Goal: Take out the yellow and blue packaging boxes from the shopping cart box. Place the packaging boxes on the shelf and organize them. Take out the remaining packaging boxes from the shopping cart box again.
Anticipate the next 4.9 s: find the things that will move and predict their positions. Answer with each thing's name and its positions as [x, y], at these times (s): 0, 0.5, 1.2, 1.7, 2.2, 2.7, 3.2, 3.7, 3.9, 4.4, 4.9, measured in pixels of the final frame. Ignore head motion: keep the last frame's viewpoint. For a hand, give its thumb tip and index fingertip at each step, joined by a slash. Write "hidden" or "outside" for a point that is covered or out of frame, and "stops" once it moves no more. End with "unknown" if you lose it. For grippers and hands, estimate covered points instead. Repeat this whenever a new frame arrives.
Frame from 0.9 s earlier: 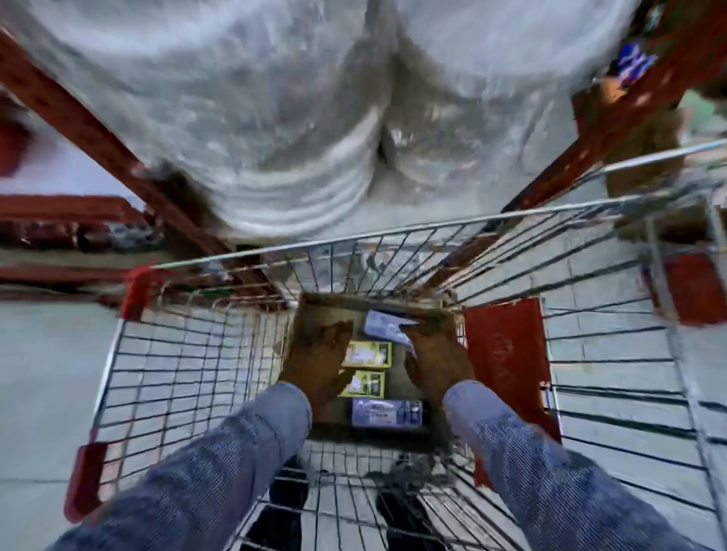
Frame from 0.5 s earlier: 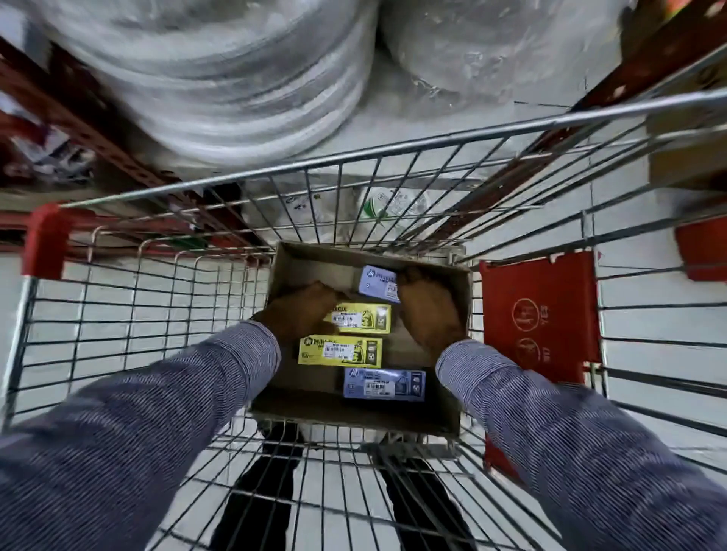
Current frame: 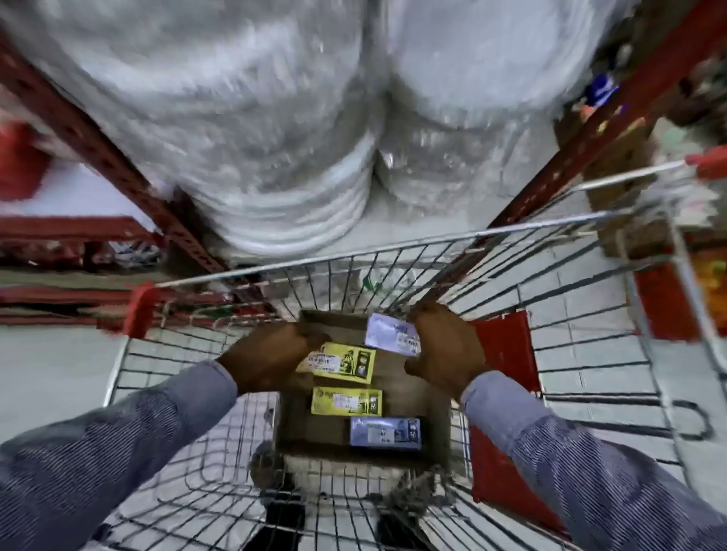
yellow packaging box: [346, 402] [346, 402] [346, 402] [346, 402] [346, 402] [346, 402] [346, 402] [354, 399] [356, 396] [315, 326] hidden
blue packaging box: [385, 433] [385, 433] [385, 433] [385, 433] [385, 433] [385, 433] [385, 433] [374, 428] [375, 425] [387, 361] hidden

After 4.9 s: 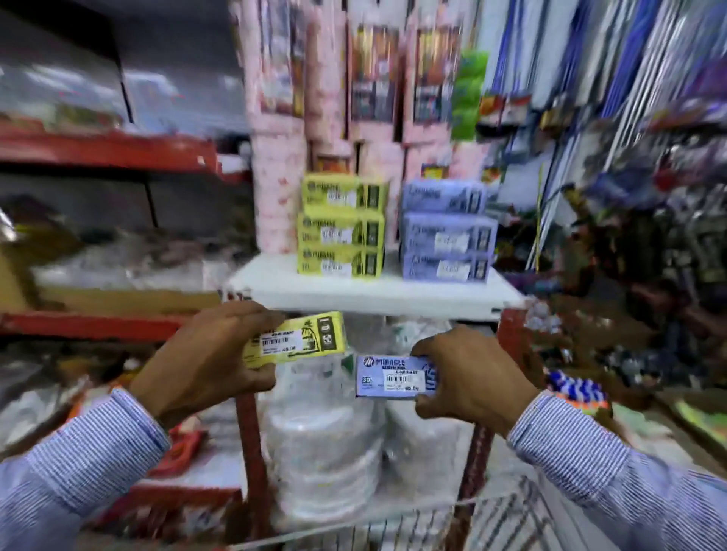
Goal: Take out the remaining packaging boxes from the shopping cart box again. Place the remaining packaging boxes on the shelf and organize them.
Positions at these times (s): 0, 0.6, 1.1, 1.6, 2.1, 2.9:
yellow packaging box: [293, 340] [334, 183] [343, 193] [333, 195] [331, 195] [337, 197]
blue packaging box: [399, 376] [449, 192] [444, 195] [451, 198] stops
left hand: [271, 385]/[277, 325] [318, 211]/[324, 167] [331, 207]/[342, 174] [308, 216]/[314, 170] [305, 224]/[316, 177] [422, 221]/[441, 174]
right hand: [414, 406]/[423, 372] [459, 220]/[466, 196] [439, 211]/[445, 175] [342, 223]/[342, 172] [348, 213]/[347, 167] [465, 214]/[474, 169]

